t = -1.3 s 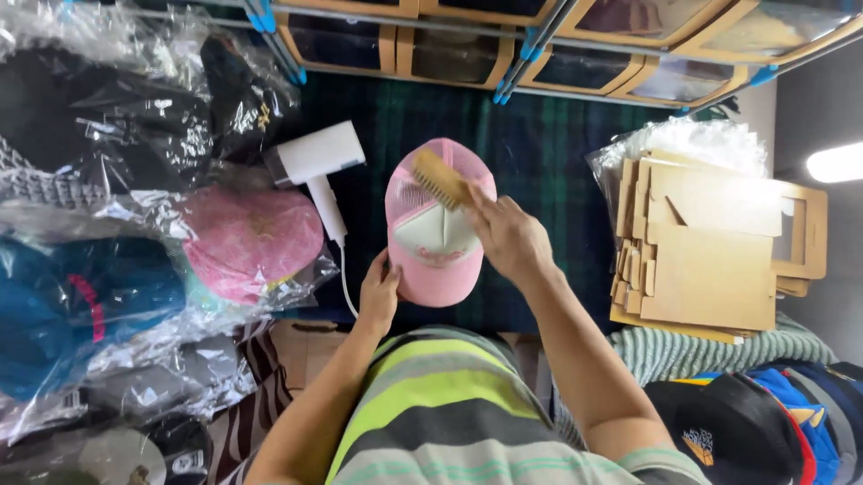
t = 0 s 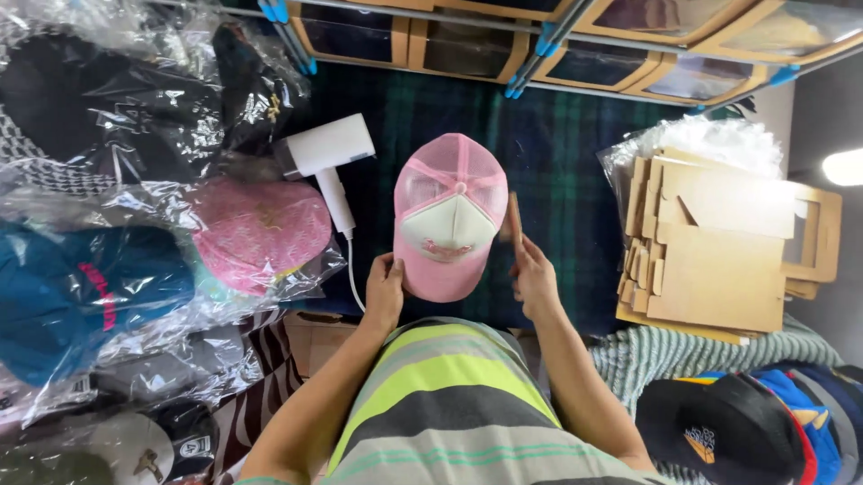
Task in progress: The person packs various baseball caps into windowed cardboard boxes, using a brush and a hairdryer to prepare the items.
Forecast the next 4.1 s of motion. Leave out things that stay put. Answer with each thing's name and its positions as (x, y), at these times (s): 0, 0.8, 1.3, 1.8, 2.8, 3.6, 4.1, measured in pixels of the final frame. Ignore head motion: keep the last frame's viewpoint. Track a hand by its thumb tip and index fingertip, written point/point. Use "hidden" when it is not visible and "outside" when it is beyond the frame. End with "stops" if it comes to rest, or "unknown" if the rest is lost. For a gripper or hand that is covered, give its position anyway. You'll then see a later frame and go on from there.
wooden brush: (515, 225) (512, 213) (477, 190) (536, 186) (465, 142) (452, 141) (375, 202)
left hand: (398, 259)/(399, 256) (399, 260)/(401, 262) (397, 262)/(401, 263) (390, 263)/(387, 255) (444, 153)/(444, 149) (426, 169)/(430, 154) (369, 229)/(361, 209)
right hand: (521, 243)/(519, 237) (515, 234)/(513, 224) (504, 223)/(502, 199) (537, 238)/(546, 224) (451, 231)/(452, 224) (457, 223)/(458, 219) (477, 190)/(487, 162)

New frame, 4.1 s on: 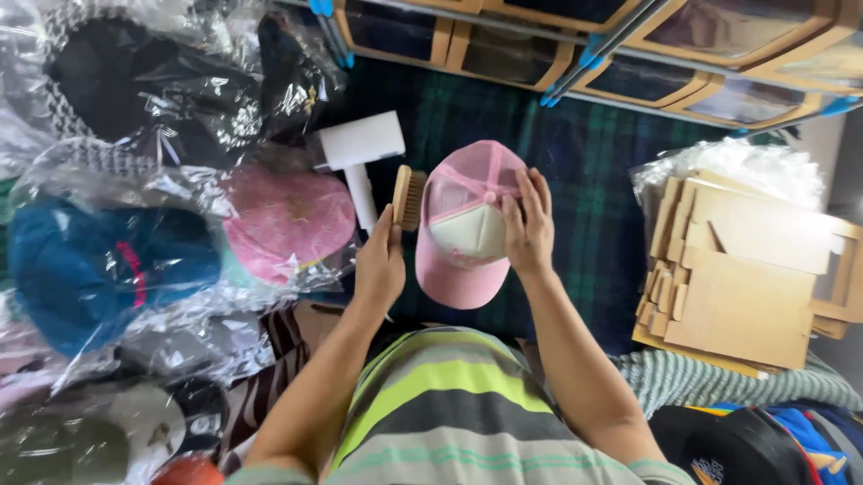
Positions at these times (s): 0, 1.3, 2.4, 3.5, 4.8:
wooden brush: (405, 202) (474, 159) (433, 163) (534, 136) (537, 175)
left hand: (396, 229)/(390, 208) (441, 191)/(452, 157) (437, 207)/(422, 188) (418, 264)/(423, 262) (422, 263)/(427, 262)
right hand: (510, 200)/(522, 172) (531, 198)/(536, 174) (478, 252)/(487, 237) (557, 166)/(550, 151) (550, 194)/(544, 189)

